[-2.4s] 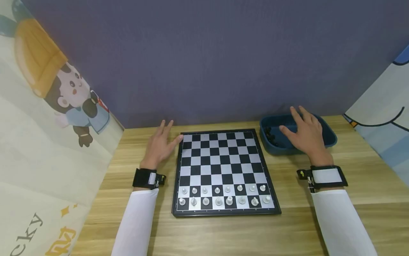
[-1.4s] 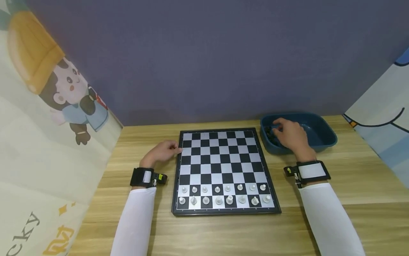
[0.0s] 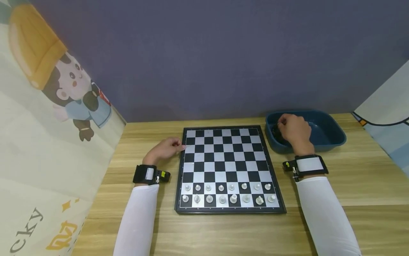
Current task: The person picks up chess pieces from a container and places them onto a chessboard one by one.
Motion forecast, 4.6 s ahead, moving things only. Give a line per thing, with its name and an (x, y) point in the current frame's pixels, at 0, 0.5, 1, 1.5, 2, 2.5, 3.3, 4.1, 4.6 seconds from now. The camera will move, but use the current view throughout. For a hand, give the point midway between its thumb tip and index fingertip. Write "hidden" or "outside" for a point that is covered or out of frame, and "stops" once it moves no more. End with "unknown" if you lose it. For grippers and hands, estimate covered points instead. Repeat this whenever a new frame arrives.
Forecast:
black chess king: hidden (280, 117) (246, 120) (233, 126) (227, 129) stops
right hand: (283, 122) (280, 114) (255, 115) (238, 121) (232, 123) (231, 125) (245, 110) (283, 122) (285, 137)

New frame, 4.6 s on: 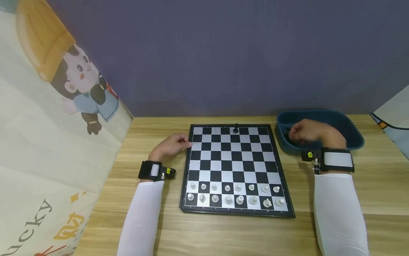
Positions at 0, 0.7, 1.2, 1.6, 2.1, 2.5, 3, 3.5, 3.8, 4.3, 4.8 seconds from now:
black chess rook: hidden hidden hidden hidden hidden (293, 135) (293, 129) (289, 122) (284, 119) (272, 119) (257, 125)
right hand: (296, 138) (293, 142) (291, 140) (292, 141) (293, 141) (298, 137) (298, 126) (293, 120) (287, 117) (277, 115) (261, 122)

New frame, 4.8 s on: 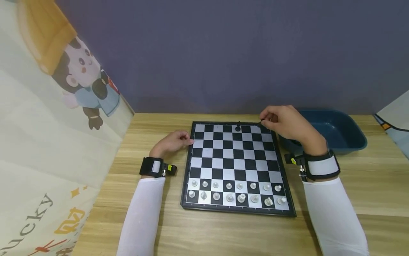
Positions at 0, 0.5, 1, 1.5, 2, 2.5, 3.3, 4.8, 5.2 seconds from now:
black chess rook: (260, 124) (233, 131) (207, 126) (202, 127) stops
right hand: (264, 121) (235, 128) (208, 124) (201, 122) (199, 123) (203, 119) (275, 105) (297, 131) (299, 134)

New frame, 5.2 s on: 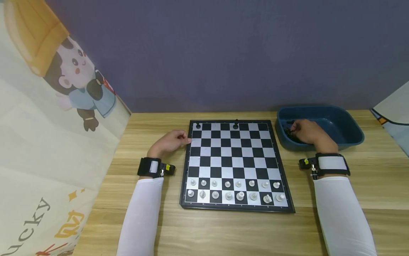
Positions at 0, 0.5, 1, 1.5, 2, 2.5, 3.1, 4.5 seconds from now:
black chess knight: (291, 130) (292, 122) (298, 116) (298, 109) (275, 112) (260, 121) (256, 125) (254, 126)
right hand: (296, 131) (300, 123) (302, 114) (301, 107) (282, 109) (264, 117) (260, 121) (267, 115)

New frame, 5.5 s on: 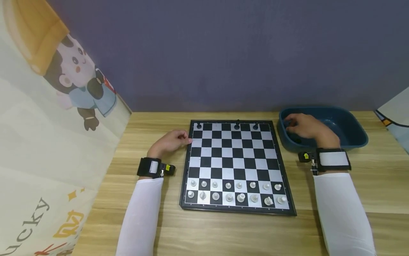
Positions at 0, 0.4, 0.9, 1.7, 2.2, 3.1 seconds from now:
black chess pawn: hidden hidden (286, 124) (290, 119) (291, 112) (277, 115)
right hand: (291, 124) (289, 125) (290, 124) (296, 115) (296, 110) (279, 114)

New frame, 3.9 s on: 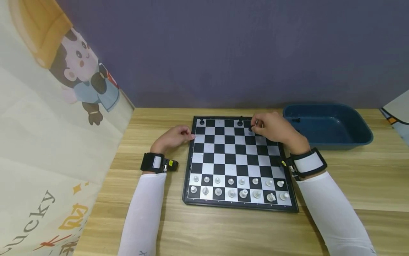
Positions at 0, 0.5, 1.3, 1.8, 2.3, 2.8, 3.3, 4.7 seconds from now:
right hand: (255, 127) (253, 129) (288, 112) (299, 120) (299, 128) (300, 129) (301, 127) (297, 127)

